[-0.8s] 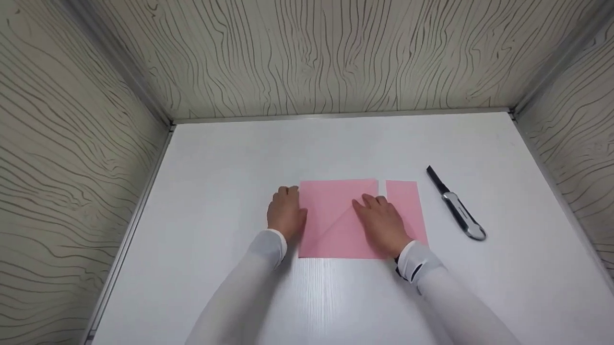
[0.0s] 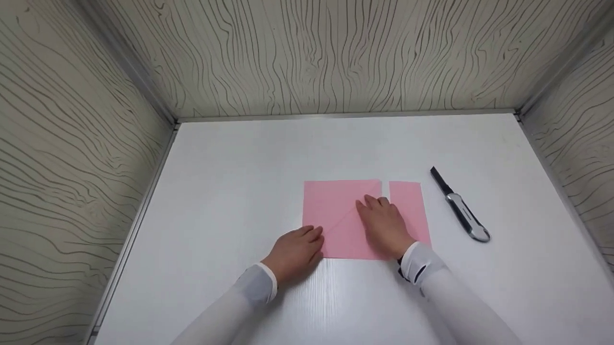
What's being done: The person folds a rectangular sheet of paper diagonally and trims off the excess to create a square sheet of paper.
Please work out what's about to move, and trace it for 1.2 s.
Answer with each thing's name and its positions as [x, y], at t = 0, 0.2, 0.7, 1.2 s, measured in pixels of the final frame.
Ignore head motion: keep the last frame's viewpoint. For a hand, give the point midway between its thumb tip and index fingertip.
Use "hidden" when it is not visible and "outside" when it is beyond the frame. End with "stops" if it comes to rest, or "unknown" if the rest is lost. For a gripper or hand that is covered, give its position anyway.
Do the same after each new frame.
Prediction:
right hand: [366, 220] [348, 236] [349, 236] [376, 204]

